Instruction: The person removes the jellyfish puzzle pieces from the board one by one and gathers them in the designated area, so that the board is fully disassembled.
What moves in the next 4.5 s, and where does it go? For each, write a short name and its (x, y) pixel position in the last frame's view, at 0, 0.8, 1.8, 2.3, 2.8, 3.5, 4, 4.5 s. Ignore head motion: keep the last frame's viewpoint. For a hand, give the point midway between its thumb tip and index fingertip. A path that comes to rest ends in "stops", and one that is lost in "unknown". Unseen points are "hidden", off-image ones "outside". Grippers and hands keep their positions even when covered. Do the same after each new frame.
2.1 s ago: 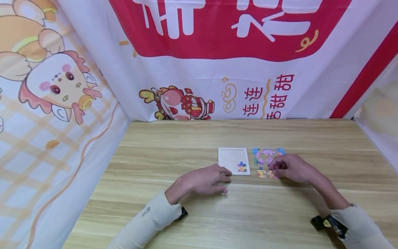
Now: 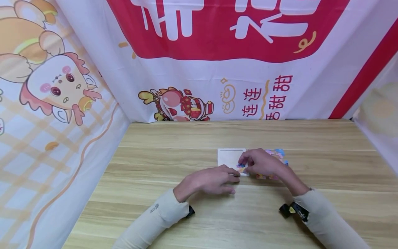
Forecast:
blue and orange puzzle piece: (241, 168) (242, 167) (250, 167) (254, 168) (261, 168) (270, 169) (274, 170) (278, 171)
right hand: (238, 167) (238, 167) (246, 163) (250, 164) (257, 165) (266, 167) (271, 169) (272, 169)

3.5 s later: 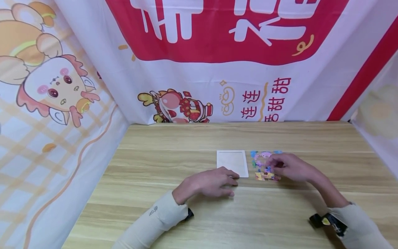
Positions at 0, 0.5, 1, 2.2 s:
blue and orange puzzle piece: (269, 171) (273, 172) (277, 172) (286, 176)
right hand: (265, 169) (270, 170) (271, 171) (280, 172)

